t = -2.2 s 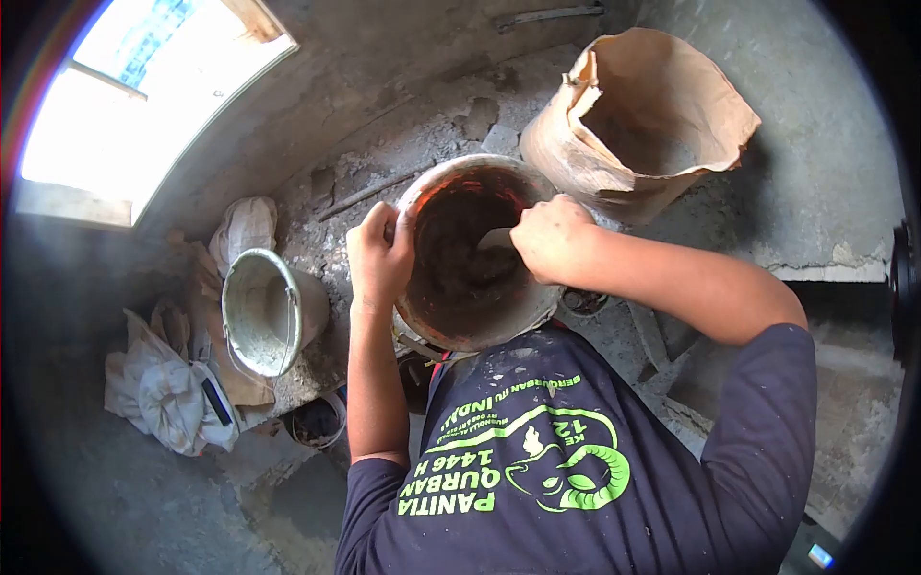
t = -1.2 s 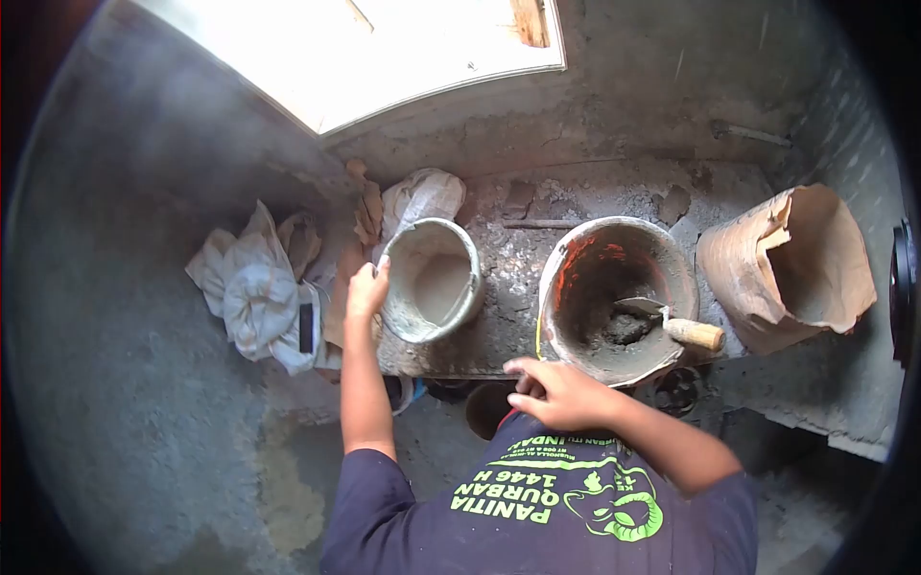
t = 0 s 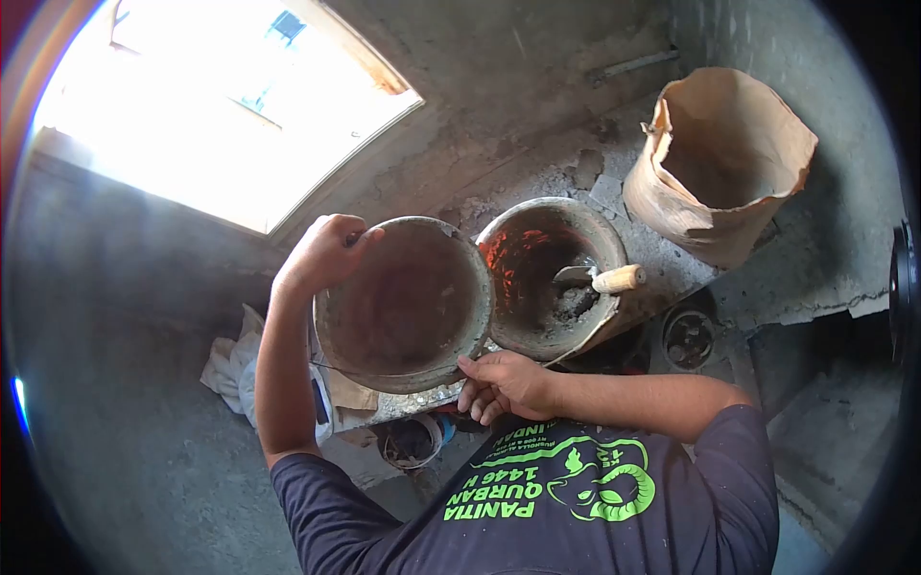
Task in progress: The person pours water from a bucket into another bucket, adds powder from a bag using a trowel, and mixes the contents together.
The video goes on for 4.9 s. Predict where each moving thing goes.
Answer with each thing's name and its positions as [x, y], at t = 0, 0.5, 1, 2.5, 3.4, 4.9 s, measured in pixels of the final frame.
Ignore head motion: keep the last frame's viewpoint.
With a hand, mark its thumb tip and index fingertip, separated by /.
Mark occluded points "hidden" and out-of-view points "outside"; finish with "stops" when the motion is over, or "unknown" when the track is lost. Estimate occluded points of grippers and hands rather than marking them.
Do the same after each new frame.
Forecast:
pale green water bucket: [403, 303] [438, 289] [460, 281] [487, 268] [488, 272] [382, 319]
left hand: [379, 232]/[351, 245] [415, 202]/[383, 209] [440, 186]/[406, 197] [478, 166]/[435, 172] [487, 170]/[446, 174] [341, 297]/[336, 311]
right hand: [461, 356]/[463, 393] [494, 353]/[493, 402] [516, 352]/[515, 404] [538, 349]/[535, 408] [543, 354]/[540, 415] [410, 353]/[419, 357]

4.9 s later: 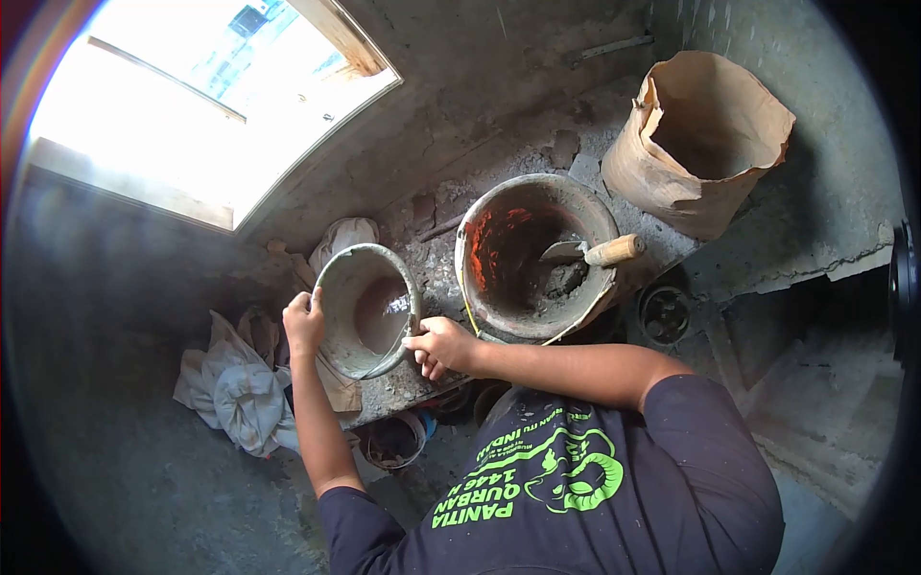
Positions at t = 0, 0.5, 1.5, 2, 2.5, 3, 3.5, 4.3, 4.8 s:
cement-stained orange bucket: [537, 259] [537, 259] [584, 275] stops
wooden-handled trowel: [587, 253] [587, 253] [623, 244] [623, 279] [612, 271] [601, 270] [604, 247] [615, 294] [605, 226]
left hand: [319, 290]/[313, 306] [319, 288]/[320, 292] [552, 203]/[534, 214] [549, 205]/[532, 215] [551, 208]/[533, 221] [547, 214]/[531, 224] [549, 211]/[530, 225] [550, 205]/[533, 216] [548, 210]/[530, 224]
right hand: [402, 343]/[410, 348] [525, 280]/[525, 253] [643, 278]/[637, 249] [652, 310]/[644, 283] [626, 285]/[637, 276] [626, 297]/[629, 280] [636, 269]/[638, 256] [632, 327]/[632, 304] [633, 261]/[635, 250]

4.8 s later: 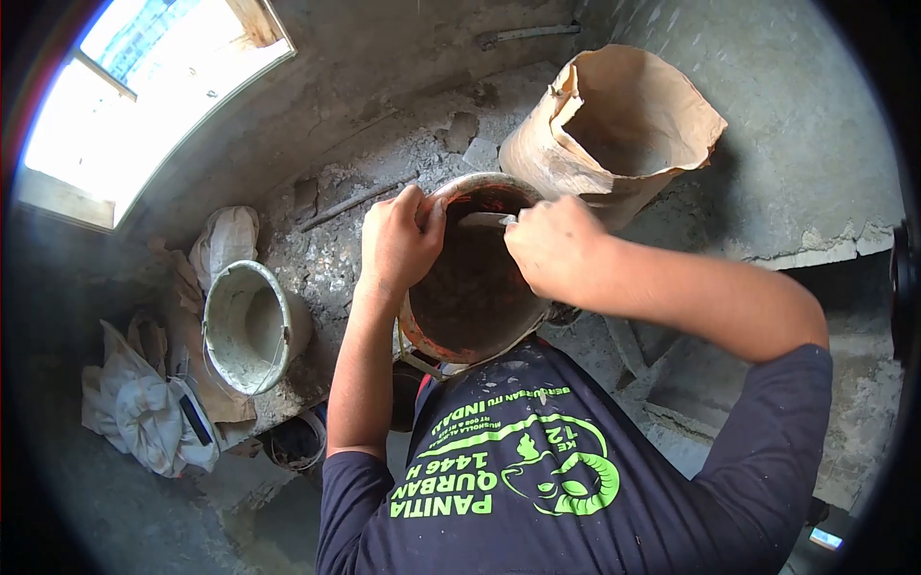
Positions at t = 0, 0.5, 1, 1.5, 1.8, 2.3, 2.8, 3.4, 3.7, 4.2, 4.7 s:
wooden-handled trowel: [505, 221] [489, 284] [508, 291] [481, 235] [521, 213] [526, 282] [501, 297] [511, 221] [499, 276] [512, 289] [519, 216]
right hand: [535, 260]/[538, 248] [517, 320]/[512, 303] [534, 309]/[548, 295] [519, 261]/[521, 248] [546, 252]/[541, 225] [535, 310]/[552, 303] [531, 334]/[514, 307] [540, 261]/[532, 235] [514, 316]/[514, 291] [531, 306]/[544, 299] [543, 262]/[543, 249]

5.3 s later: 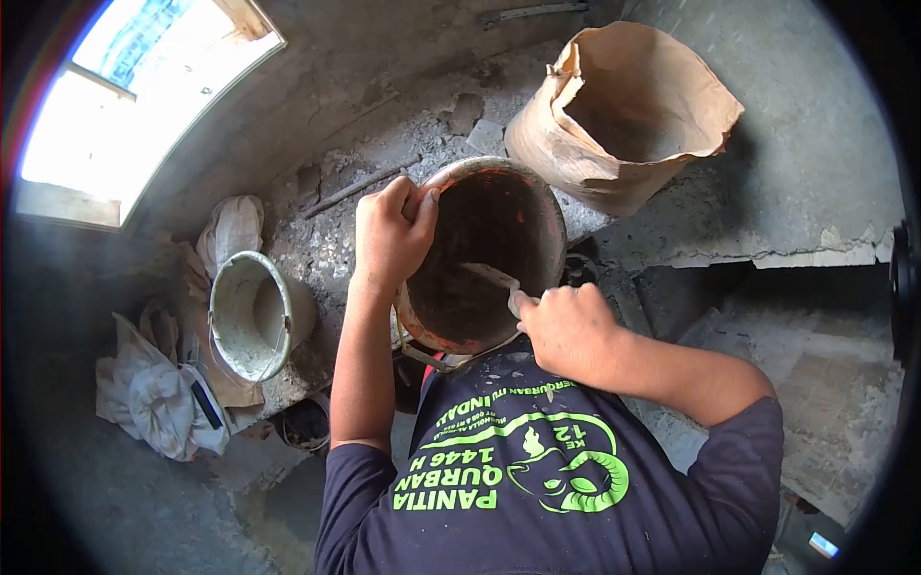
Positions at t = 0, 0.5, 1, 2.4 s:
cement-stained orange bucket: [479, 256] [475, 261] [468, 254] [459, 251]
wooden-handled trowel: [511, 287] [490, 217] [495, 276] [511, 237]
right hand: [528, 329]/[529, 303] [518, 246]/[524, 240] [518, 310]/[511, 286] [526, 249]/[549, 242]

